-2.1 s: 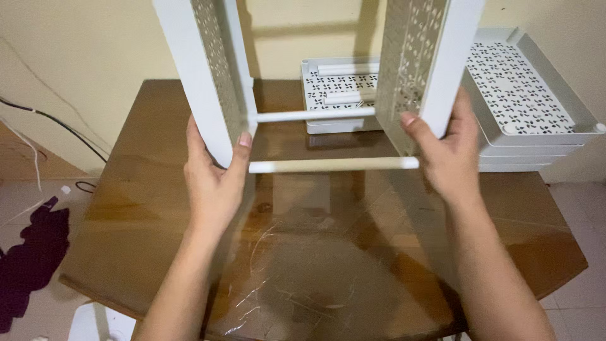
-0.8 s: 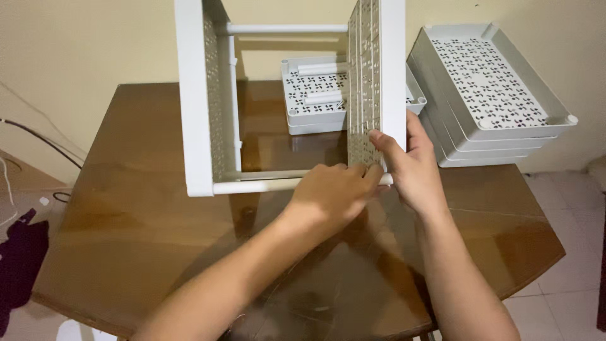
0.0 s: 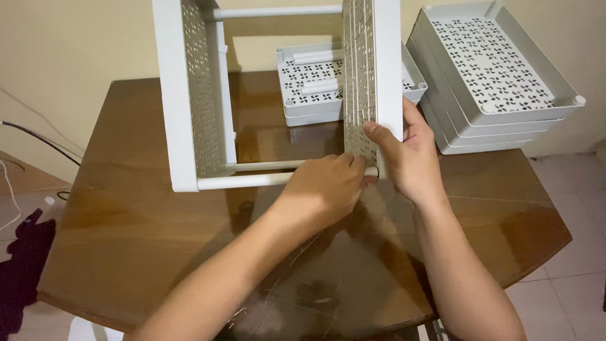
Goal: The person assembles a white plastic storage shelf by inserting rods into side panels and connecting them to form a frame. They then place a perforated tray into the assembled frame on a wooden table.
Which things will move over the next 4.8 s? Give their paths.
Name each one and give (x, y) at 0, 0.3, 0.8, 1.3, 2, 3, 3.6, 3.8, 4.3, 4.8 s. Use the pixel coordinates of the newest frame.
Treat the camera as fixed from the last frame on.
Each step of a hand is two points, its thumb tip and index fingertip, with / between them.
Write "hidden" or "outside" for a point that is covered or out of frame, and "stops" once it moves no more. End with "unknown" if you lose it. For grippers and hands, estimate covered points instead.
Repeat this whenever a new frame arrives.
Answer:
left hand: (369, 181)/(356, 173) (367, 182)/(352, 177) (358, 183)/(356, 175) (355, 170)/(332, 193) (360, 149)/(334, 184) (375, 156)/(366, 161) (366, 169)/(342, 178) (369, 172)/(339, 171) (371, 169)/(347, 189) (365, 179)/(341, 172)
right hand: (368, 125)/(374, 94) (368, 125)/(377, 96) (369, 125)/(375, 93) (375, 114)/(370, 97) (386, 107)/(384, 83) (394, 109)/(388, 86) (394, 105)/(388, 81) (394, 104)/(387, 82) (388, 111)/(384, 89) (386, 108)/(379, 89)

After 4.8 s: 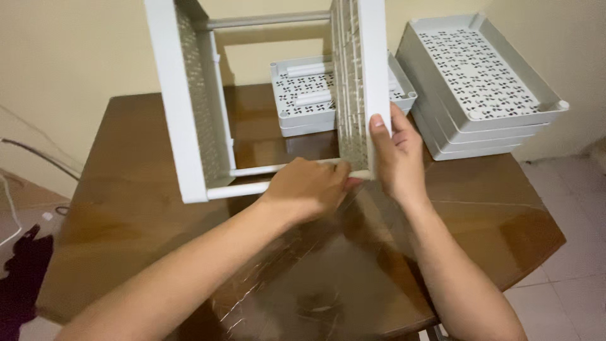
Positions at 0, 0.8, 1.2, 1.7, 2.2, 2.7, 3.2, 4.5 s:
white two-tier plastic shelf: (278, 95) (287, 90) (290, 94) (287, 95) (305, 97) (293, 93) (296, 94) (180, 79)
left hand: (357, 182)/(335, 175) (214, 152)/(199, 129) (219, 152)/(193, 118) (210, 149)/(193, 116) (221, 154)/(203, 119) (212, 149)/(198, 119) (208, 154)/(197, 121) (141, 150)/(114, 124)
right hand: (375, 114)/(369, 96) (268, 206)/(276, 173) (263, 200)/(295, 202) (279, 183)/(286, 175) (286, 207)/(293, 201) (286, 176)/(294, 171) (348, 148)/(356, 100) (263, 80)/(258, 39)

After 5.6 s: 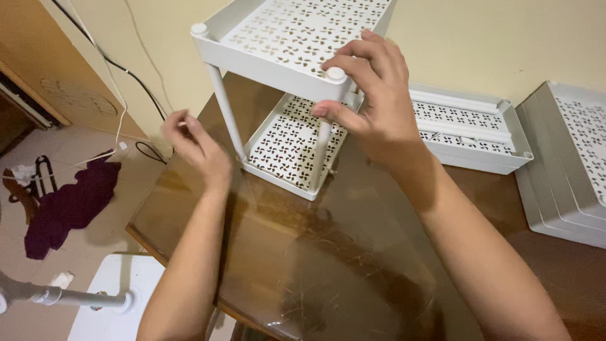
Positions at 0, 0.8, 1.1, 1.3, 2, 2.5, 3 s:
white two-tier plastic shelf: (295, 90) (290, 82) (279, 79) (277, 67) (279, 57) stops
left hand: (192, 119)/(185, 111) (224, 127)/(208, 106) (211, 129)/(201, 116) (211, 116)/(196, 100) (244, 122)/(239, 113) (242, 123)/(242, 116) (239, 123)/(240, 114)
right hand: (310, 114)/(328, 70) (370, 98)/(397, 67) (348, 106)/(358, 105) (345, 100)/(352, 106) (309, 133)/(310, 123) (312, 134)/(312, 128) (315, 136)/(312, 124)

